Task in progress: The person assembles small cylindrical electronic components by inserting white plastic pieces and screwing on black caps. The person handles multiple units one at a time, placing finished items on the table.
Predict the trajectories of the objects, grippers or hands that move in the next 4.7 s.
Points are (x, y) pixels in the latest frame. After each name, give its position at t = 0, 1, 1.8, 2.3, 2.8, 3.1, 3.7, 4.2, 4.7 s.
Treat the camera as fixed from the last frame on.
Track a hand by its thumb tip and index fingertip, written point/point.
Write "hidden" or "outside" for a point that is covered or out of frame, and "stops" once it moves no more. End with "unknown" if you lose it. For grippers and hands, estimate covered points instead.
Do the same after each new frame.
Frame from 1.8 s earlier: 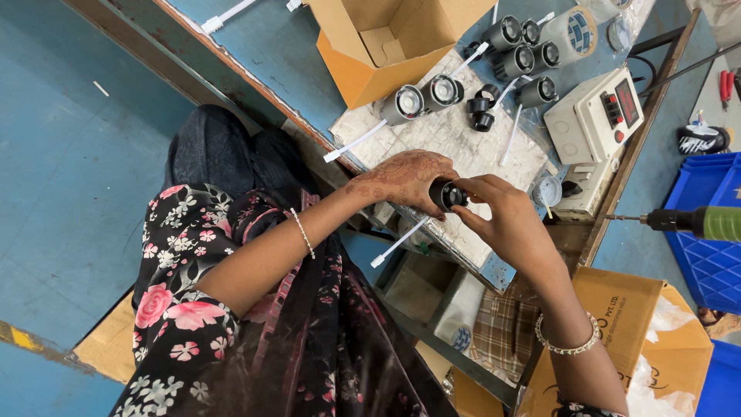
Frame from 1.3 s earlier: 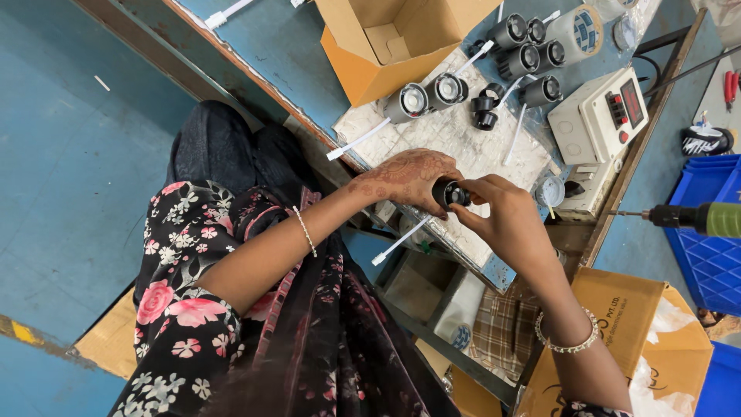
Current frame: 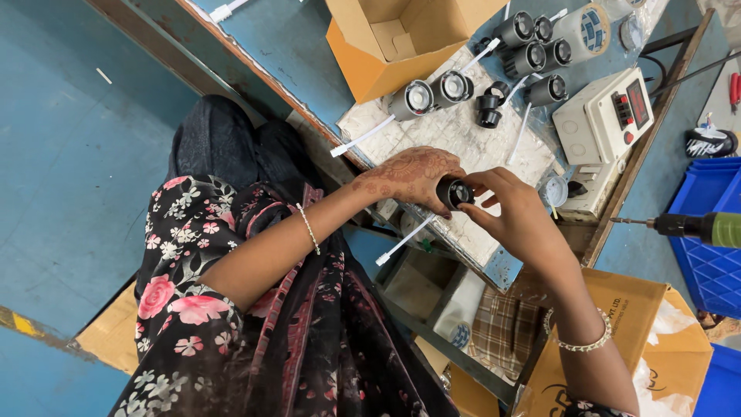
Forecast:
right hand: (462, 210)/(465, 182) (462, 209)/(467, 183) (459, 207)/(474, 190) (463, 211)/(465, 183) (465, 212)/(464, 183) (451, 194)/(473, 189) (452, 198)/(473, 192) (455, 198)/(472, 190) (463, 217)/(461, 181)

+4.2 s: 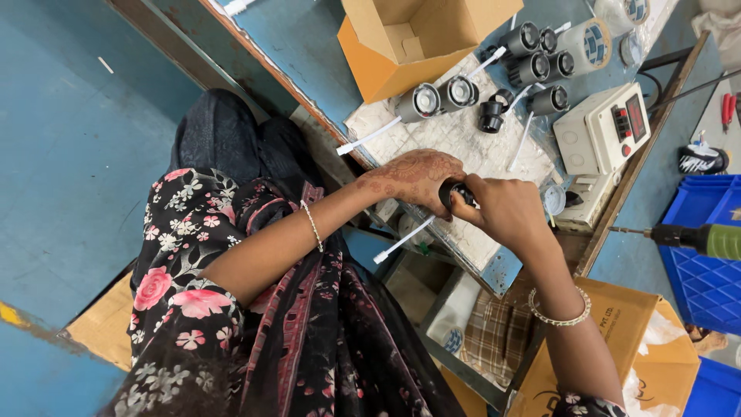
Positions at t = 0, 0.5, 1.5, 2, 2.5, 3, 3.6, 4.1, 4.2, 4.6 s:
right hand: (455, 200)/(472, 193) (464, 219)/(463, 184) (466, 214)/(465, 184) (457, 198)/(475, 197) (455, 204)/(469, 185) (461, 213)/(464, 180) (461, 208)/(464, 181) (453, 194)/(469, 193) (455, 195)/(471, 189) (450, 198)/(475, 190)

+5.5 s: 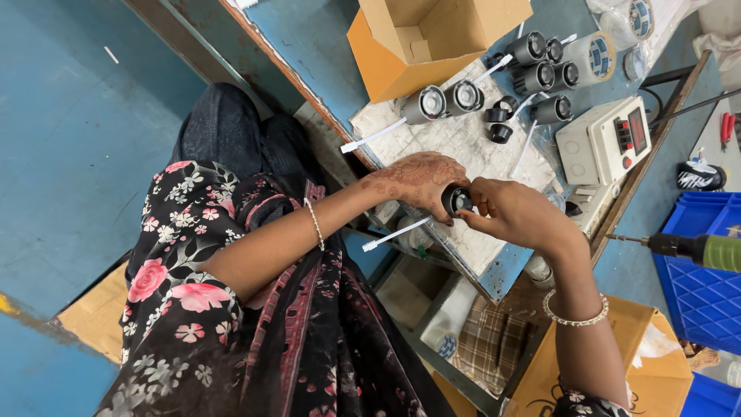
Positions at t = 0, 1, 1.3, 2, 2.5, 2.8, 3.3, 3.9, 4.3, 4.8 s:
grey cylindrical lamp housing with white cable: (452, 199) (453, 196) (453, 198) (452, 199) (448, 197) (446, 196) (441, 200) (438, 200) stops
right hand: (465, 217)/(471, 196) (459, 212)/(464, 188) (464, 218)/(467, 191) (462, 214)/(474, 191) (448, 227)/(460, 203) (455, 224)/(467, 205) (450, 229)/(461, 217) (456, 232)/(468, 217) (459, 226)/(470, 200) (460, 231)/(470, 196)

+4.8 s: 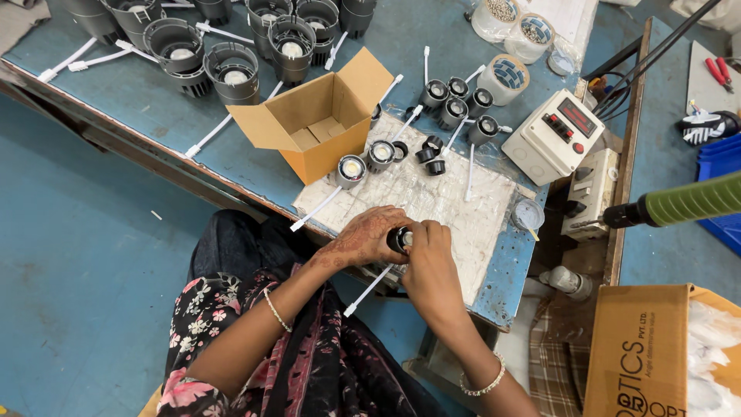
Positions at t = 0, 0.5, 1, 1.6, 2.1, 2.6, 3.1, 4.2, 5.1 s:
grey cylindrical lamp housing with white cable: (398, 240) (399, 234) (489, 36) hidden hidden (456, 65) stops
black ring cap: (406, 239) (404, 232) (492, 32) hidden hidden (461, 56) stops
small open cardboard box: (315, 125) (315, 125) (315, 125) (315, 125) (315, 125) (309, 116) (101, 82) outside outside
left hand: (404, 259)/(413, 228) (413, 257)/(412, 226) (496, 75)/(497, 25) (468, 43)/(472, 36) (504, 68)/(492, 3) (309, 161)/(318, 155) (166, 149)/(138, 123) (316, 102)/(311, 34) (263, 310)/(273, 223)
right hand: (418, 257)/(411, 224) (446, 219)/(442, 215) (446, 218)/(444, 216) (447, 218)/(444, 217) (444, 218)/(441, 218) stops

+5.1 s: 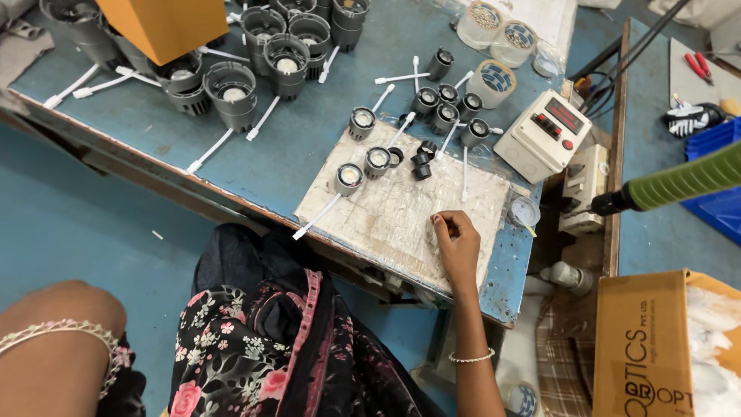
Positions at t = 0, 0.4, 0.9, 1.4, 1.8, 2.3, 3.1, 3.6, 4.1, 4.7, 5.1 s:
grey cylindrical lamp housing with white cable: (347, 180) (347, 180) (347, 180) (347, 180) (358, 184) (410, 231) (404, 232) (407, 261) (387, 232) (394, 236) (398, 236)
black ring cap: (423, 171) (423, 171) (423, 171) (423, 171) (439, 173) (433, 226) (438, 231) stops
left hand: (268, 302)/(272, 218) (211, 322)/(199, 246) (235, 297)/(218, 232) (331, 202)/(310, 159) (372, 202)/(361, 171) (414, 251)/(420, 217) (421, 255)/(416, 217) (427, 279)/(420, 239) (411, 250)/(406, 215) (409, 254)/(410, 219) (401, 254)/(408, 218)
right hand: (438, 218)/(436, 219) (438, 218)/(436, 219) (439, 220)/(438, 220) (427, 193)/(445, 187) (429, 177)/(447, 168) (433, 239)/(436, 210) (432, 253)/(435, 235) (405, 292)/(396, 294) (416, 272)/(416, 255) (435, 240)/(440, 214) (438, 242)/(436, 223)

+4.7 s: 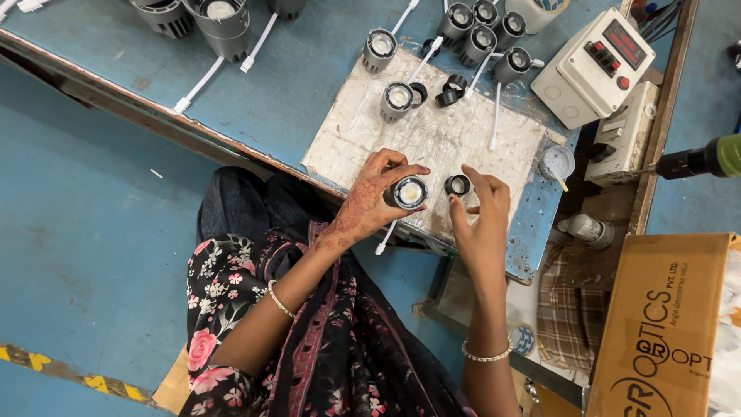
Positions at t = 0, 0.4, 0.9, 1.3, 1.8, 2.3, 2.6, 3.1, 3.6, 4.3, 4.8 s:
grey cylindrical lamp housing with white cable: (406, 192) (411, 192) (410, 191) (382, 141) (373, 132) (364, 122) stops
grey cylindrical lamp housing with white cable: (396, 101) (396, 101) (396, 101) (396, 101) (403, 98) (429, 193) (427, 208) stops
black ring cap: (457, 184) (454, 187) (453, 189) (453, 189) (445, 191) (487, 171) (488, 200) (442, 210) stops
left hand: (423, 212)/(427, 172) (413, 211)/(424, 171) (411, 210)/(416, 174) (396, 162)/(386, 123) (410, 116)/(400, 72) (424, 215)/(441, 174) (423, 226)/(436, 193) stops
right hand: (453, 198)/(462, 168) (457, 200)/(457, 178) (477, 158)/(482, 144) (460, 175)/(469, 158) (438, 207)/(444, 177) (489, 185)/(496, 161) (481, 213)/(499, 189) (441, 226)/(449, 197) (431, 216)/(448, 202) stops

